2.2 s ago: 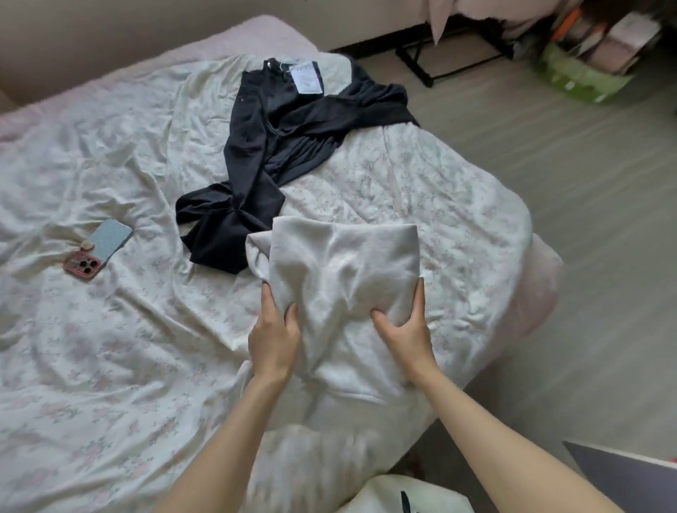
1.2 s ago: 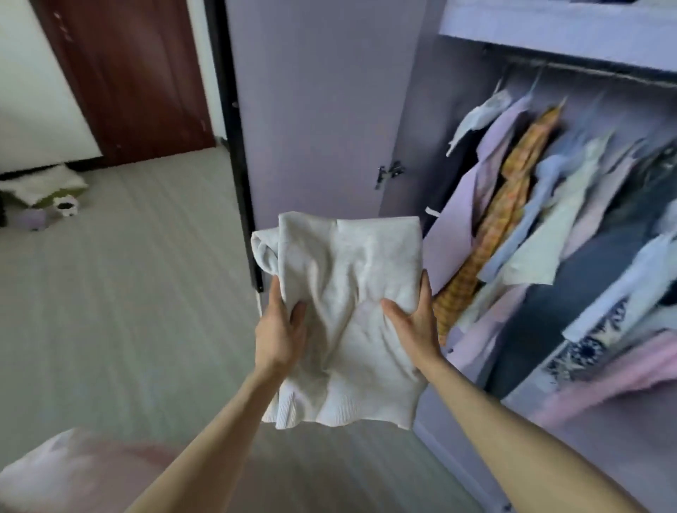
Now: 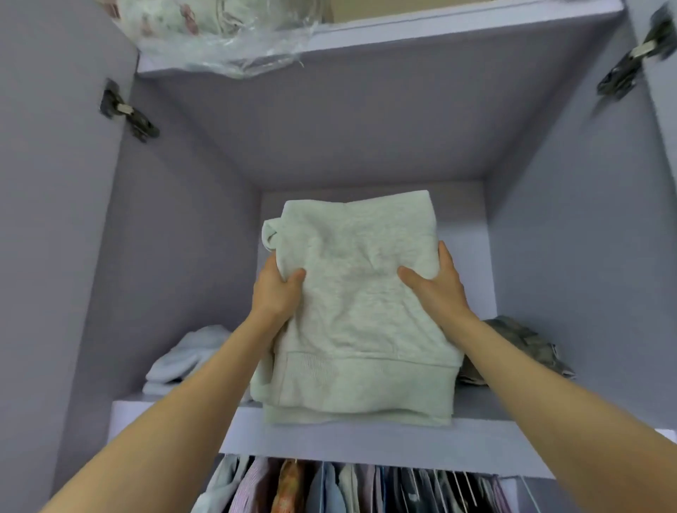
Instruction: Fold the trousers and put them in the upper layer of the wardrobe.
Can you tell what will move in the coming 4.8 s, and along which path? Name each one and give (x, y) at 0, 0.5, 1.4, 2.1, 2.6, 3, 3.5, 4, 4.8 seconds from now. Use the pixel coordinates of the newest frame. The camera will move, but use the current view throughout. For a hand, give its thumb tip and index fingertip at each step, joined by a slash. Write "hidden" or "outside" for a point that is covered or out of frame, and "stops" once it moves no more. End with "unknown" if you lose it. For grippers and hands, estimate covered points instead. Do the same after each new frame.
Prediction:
folded light grey garment: (358, 309) (372, 344) (370, 337) hidden hidden hidden hidden hidden hidden
left hand: (299, 267)/(288, 249) (333, 302)/(315, 289) (333, 350)/(335, 340) unknown
right hand: (397, 264)/(427, 239) (390, 299)/(411, 283) (383, 347)/(385, 334) unknown

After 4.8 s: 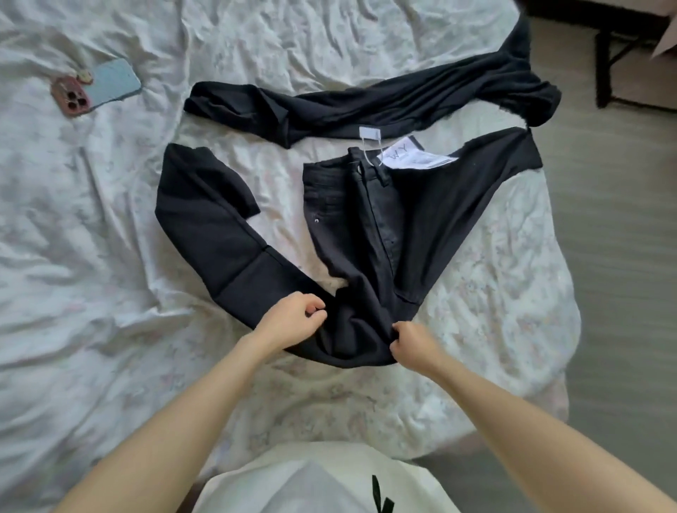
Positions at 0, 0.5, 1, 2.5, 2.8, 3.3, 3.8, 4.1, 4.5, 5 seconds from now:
left hand: (326, 310)/(327, 304) (328, 189)/(293, 187) (312, 184)/(317, 186) unknown
right hand: (402, 342)/(398, 347) (409, 144)/(411, 132) (406, 168)/(414, 165) unknown

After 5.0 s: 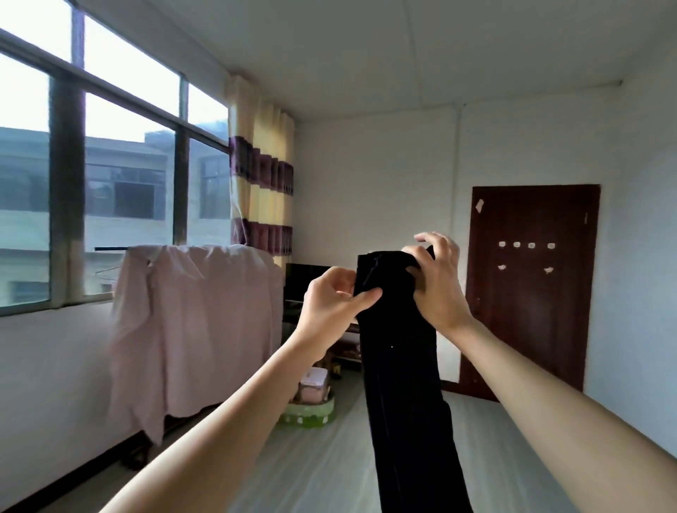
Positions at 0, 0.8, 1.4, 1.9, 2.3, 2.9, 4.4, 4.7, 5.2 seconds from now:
black jeans with white tag: (407, 407) outside outside outside outside outside outside outside outside
right hand: (416, 272)/(402, 257) outside outside outside outside outside outside outside outside

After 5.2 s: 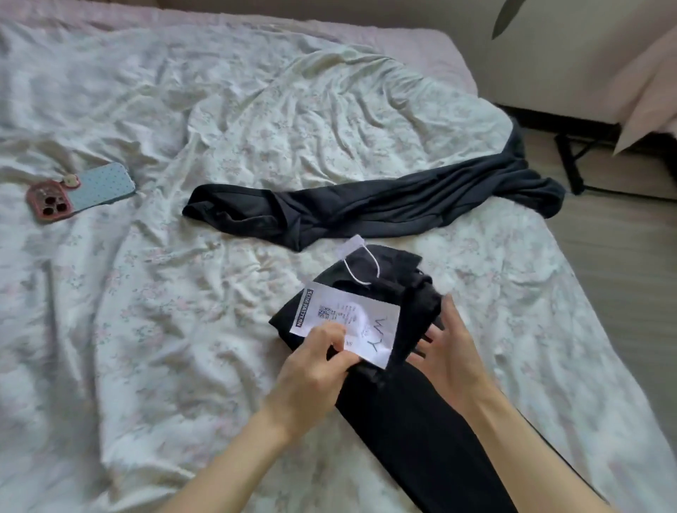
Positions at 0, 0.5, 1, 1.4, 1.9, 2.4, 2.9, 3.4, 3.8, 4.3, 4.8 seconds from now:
black jeans with white tag: (386, 370) (410, 396) (415, 399) (435, 418) (496, 464) (493, 491) (504, 473) (511, 495) outside (479, 462) outside
left hand: (351, 358)/(352, 345) (365, 352)/(361, 313) (346, 332)/(326, 287) (360, 332)/(349, 315) outside (481, 461)/(444, 416) (457, 410)/(444, 391) outside (487, 502)/(458, 451) (501, 458)/(492, 411) outside/(503, 460)
right hand: (439, 293)/(405, 296) (422, 356)/(437, 350) (377, 362)/(383, 328) (425, 368)/(415, 349) (555, 477)/(551, 462) (555, 501)/(582, 504) (542, 488)/(537, 450) outside/(568, 491) outside (546, 484)/(492, 455) outside

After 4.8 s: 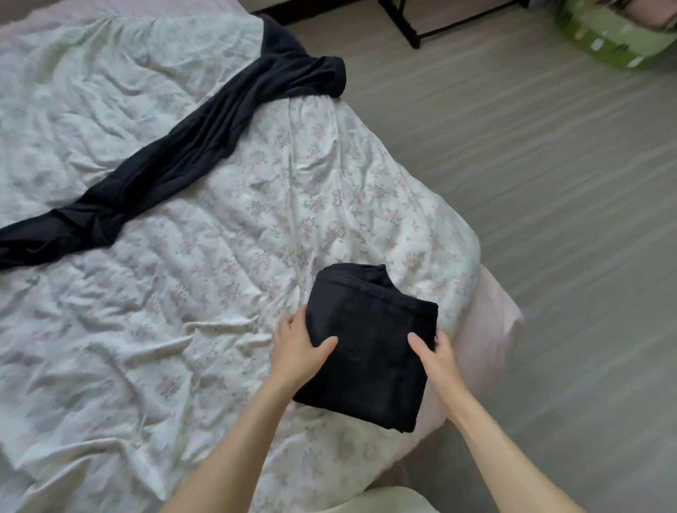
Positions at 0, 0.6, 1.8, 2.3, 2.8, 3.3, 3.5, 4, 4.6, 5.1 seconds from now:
black jeans with white tag: (368, 349) (363, 344) outside hidden hidden hidden hidden hidden hidden hidden
left hand: (335, 335)/(310, 304) (357, 330)/(356, 289) outside unknown
right hand: (407, 332)/(416, 319) (382, 323)/(381, 242) unknown

